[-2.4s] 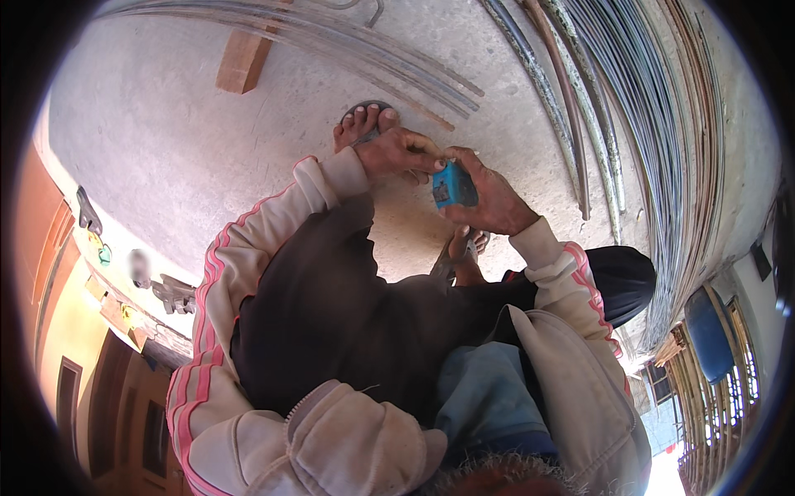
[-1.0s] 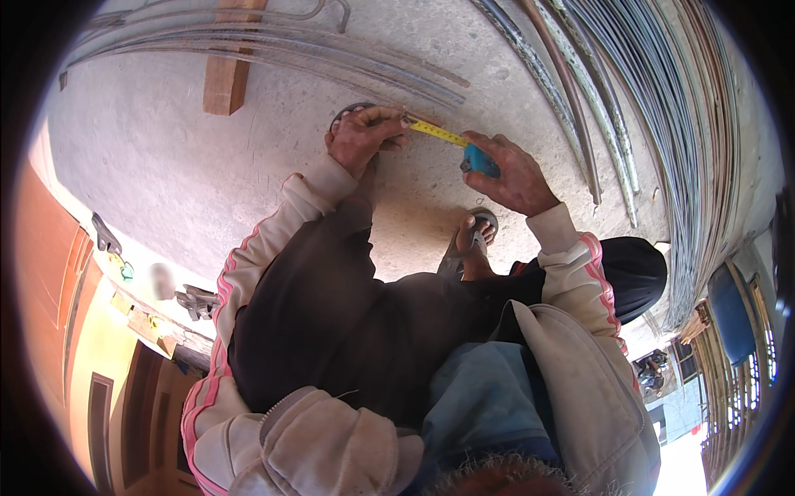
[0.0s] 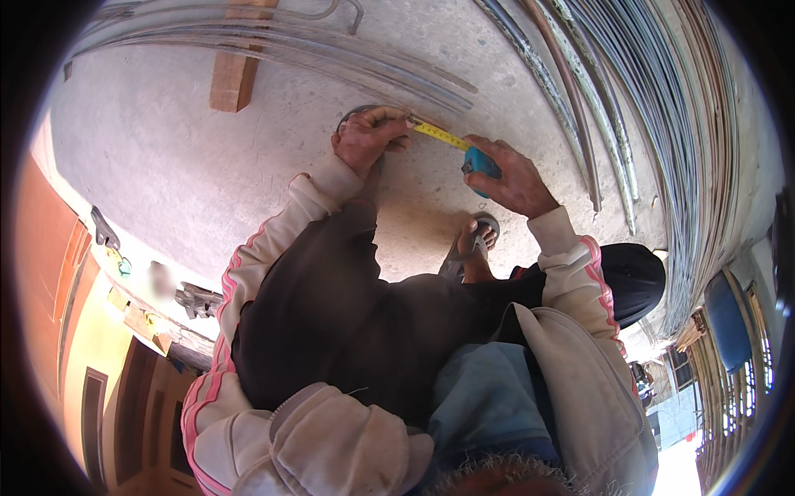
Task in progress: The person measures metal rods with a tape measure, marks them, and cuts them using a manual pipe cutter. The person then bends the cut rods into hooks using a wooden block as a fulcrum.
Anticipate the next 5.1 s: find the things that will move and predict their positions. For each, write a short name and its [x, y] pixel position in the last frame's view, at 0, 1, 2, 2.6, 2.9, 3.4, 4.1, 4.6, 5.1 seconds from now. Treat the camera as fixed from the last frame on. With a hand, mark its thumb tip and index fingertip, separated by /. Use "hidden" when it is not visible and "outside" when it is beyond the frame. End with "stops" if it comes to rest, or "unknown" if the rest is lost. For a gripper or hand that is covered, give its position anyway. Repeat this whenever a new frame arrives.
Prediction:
blue tape measure: [481, 167] [478, 163] [443, 160] [458, 157] [454, 159] [451, 157] stops
left hand: [408, 123]/[408, 120] [405, 121]/[410, 119] [381, 112]/[382, 109] [411, 126]/[410, 123] [406, 125]/[404, 123] [405, 122]/[406, 117] [409, 121]/[409, 119] [414, 125]/[411, 121] [416, 129]/[409, 119]
right hand: [472, 177]/[470, 138] [469, 173]/[468, 136] [440, 166]/[436, 133] [454, 170]/[456, 131] [504, 154]/[503, 139] [477, 149]/[473, 139] [491, 140]/[491, 131] [421, 108]/[426, 96] [428, 92]/[426, 90]

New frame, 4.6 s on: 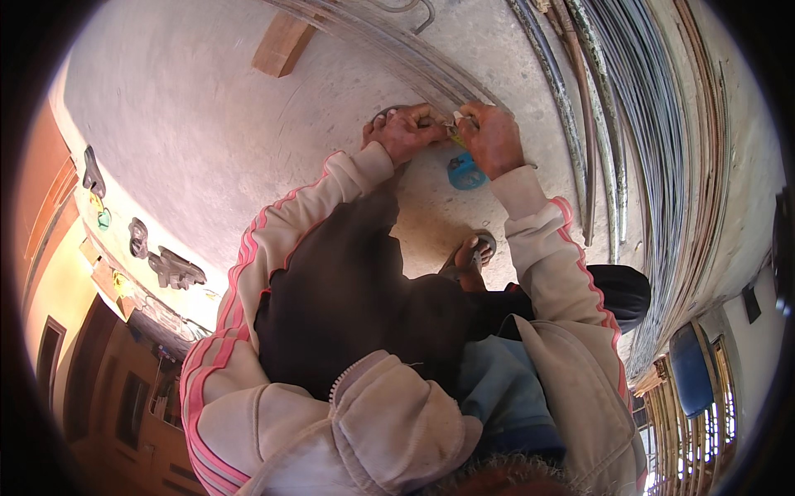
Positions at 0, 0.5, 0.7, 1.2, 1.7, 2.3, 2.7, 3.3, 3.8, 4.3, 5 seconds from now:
blue tape measure: [466, 172] [467, 173] [467, 172] [462, 172] [469, 174] [469, 183] [483, 205] [520, 197] [517, 194] [515, 187] [507, 183]
small white chalk piece: [457, 117] [461, 108] [479, 110] [468, 107] [474, 122] hidden hidden hidden hidden hidden hidden
left hand: [447, 135]/[442, 131] [447, 138]/[439, 129] [448, 138]/[440, 132] [447, 138]/[439, 130] [447, 144]/[442, 136] [456, 169]/[454, 150] [460, 142]/[453, 131] [456, 114]/[444, 111] [456, 115]/[447, 111] [456, 117]/[446, 112] [462, 137]/[454, 127]
right hand: [459, 121]/[464, 111] [470, 108]/[466, 105] [485, 113]/[483, 105] [471, 115]/[471, 102] [492, 128]/[480, 129] [465, 188]/[479, 164] [479, 178]/[483, 180] [512, 165]/[516, 171] [513, 165]/[520, 169] [511, 164]/[521, 166] [506, 170]/[517, 169]

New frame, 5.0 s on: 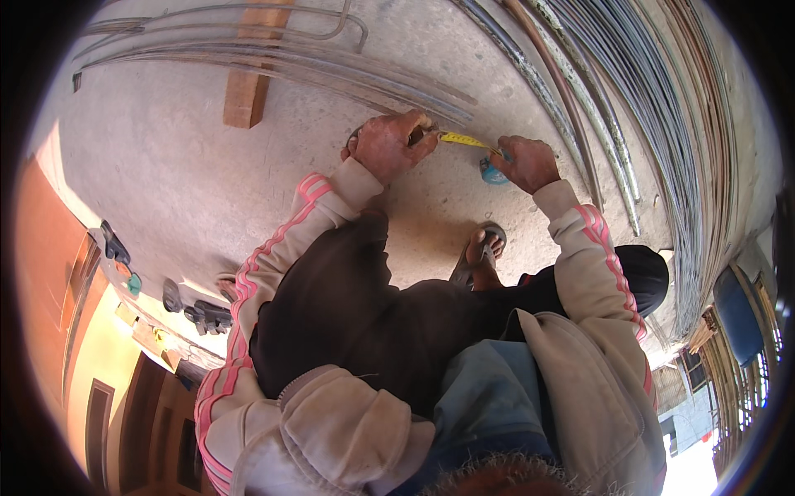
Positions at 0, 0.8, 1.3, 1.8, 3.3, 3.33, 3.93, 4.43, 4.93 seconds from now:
blue tape measure: [494, 170] [480, 179] [463, 178] [462, 178] [476, 174] [476, 174] [464, 178] [474, 184] [479, 170]
small white chalk piece: hidden [457, 129] [443, 109] [438, 106] hidden hidden [436, 106] [414, 155] hidden
left hand: [433, 138]/[423, 129] [427, 177]/[434, 164] [427, 180]/[434, 146] [429, 180]/[437, 143] [428, 175]/[437, 151] [426, 175]/[435, 151] [432, 176]/[438, 148] [431, 168]/[397, 131] [456, 164]/[457, 154]
right hand: [492, 157]/[505, 152] [465, 138]/[453, 126] [447, 116]/[457, 116] [440, 115]/[450, 115] [451, 87]/[459, 90] [450, 88]/[457, 91] [438, 116]/[447, 117] [419, 158]/[428, 165] [498, 122]/[499, 125]

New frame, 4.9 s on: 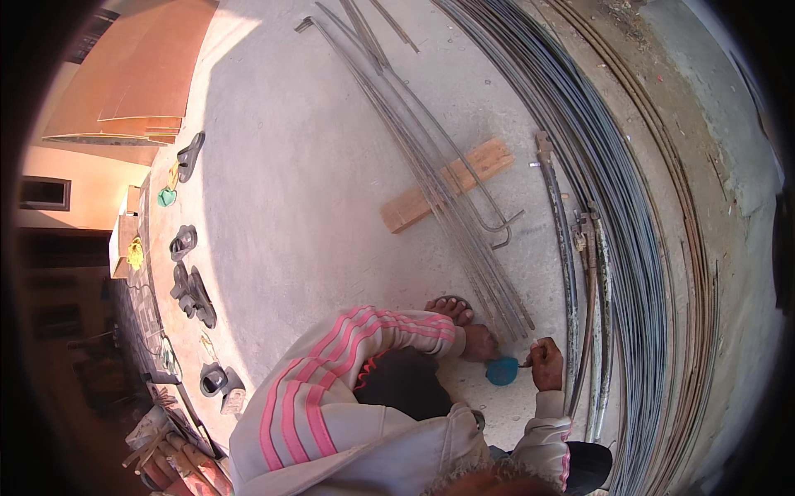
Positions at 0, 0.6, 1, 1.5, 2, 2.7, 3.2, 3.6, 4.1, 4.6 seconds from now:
pair of hooked metal rods: [410, 102] [410, 102] [428, 126] [417, 110] [485, 56] [623, 209] [662, 286] hidden hidden hidden
left hand: [483, 359]/[488, 353] [460, 335]/[470, 316] [483, 225]/[483, 211] [494, 236]/[499, 225] [644, 191]/[646, 172] [699, 445]/[736, 419] [705, 382]/[734, 292] unknown
right hand: [533, 346]/[532, 349] [545, 349]/[546, 346] [596, 401]/[595, 392] [598, 409]/[597, 406] [587, 389]/[584, 381] [663, 268]/[659, 251] [724, 394]/[709, 367] unknown

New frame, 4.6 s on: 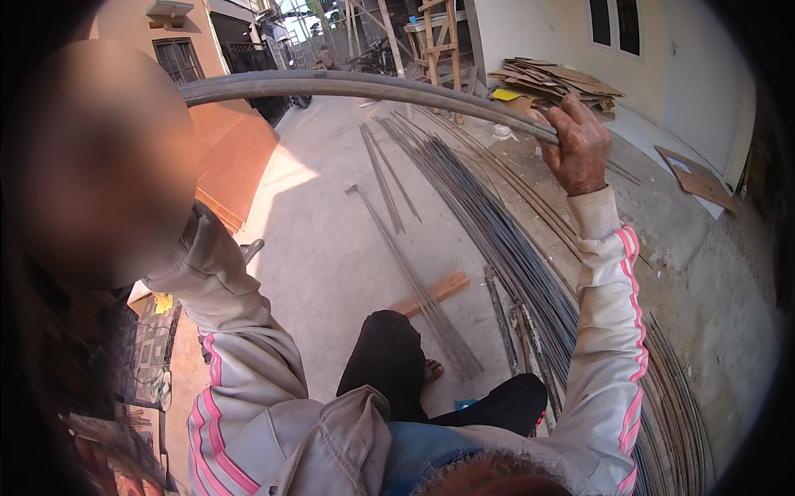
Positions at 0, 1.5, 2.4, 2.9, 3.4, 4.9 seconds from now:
pair of hooked metal rods: [391, 89] [462, 289] [455, 315] [438, 314] [431, 298] [398, 300]
left hand: [46, 164]/[65, 151] [372, 225]/[390, 217] [375, 232]/[377, 240] [369, 245]/[372, 248] [402, 263]/[411, 268] [391, 283]/[392, 291]
right hand: [531, 125]/[549, 126] [532, 364]/[549, 368] [573, 430]/[590, 427] [562, 421]/[574, 424] [513, 389]/[525, 397] [425, 345]/[429, 355]

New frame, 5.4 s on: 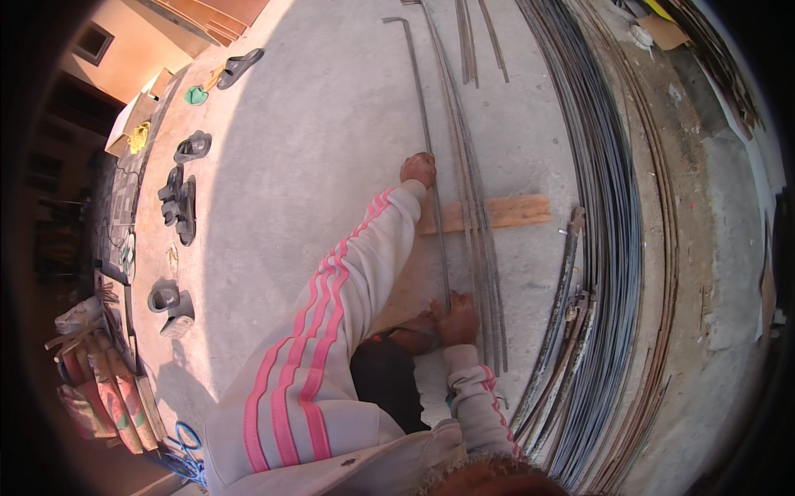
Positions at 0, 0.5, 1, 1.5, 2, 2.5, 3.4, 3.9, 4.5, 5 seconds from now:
pair of hooked metal rods: [435, 186] [436, 193] [437, 197] [434, 188] [432, 190] [432, 203] [415, 215] [427, 234] [427, 224] [430, 209]
left hand: [430, 156]/[426, 161] [434, 161]/[430, 168] [438, 169]/[426, 175] [433, 153]/[421, 157] [432, 161]/[421, 161] [431, 157]/[417, 159] [426, 164]/[409, 155] [419, 170]/[406, 170] [426, 180]/[415, 181] [430, 182]/[419, 183]
right hand: [443, 297]/[451, 296] [443, 300]/[452, 298] [443, 308]/[450, 307] [441, 311]/[447, 318] [438, 292]/[442, 298] [434, 295]/[444, 294] [447, 406]/[451, 408] [429, 397]/[425, 408] [428, 399]/[429, 410] [433, 389]/[442, 393]

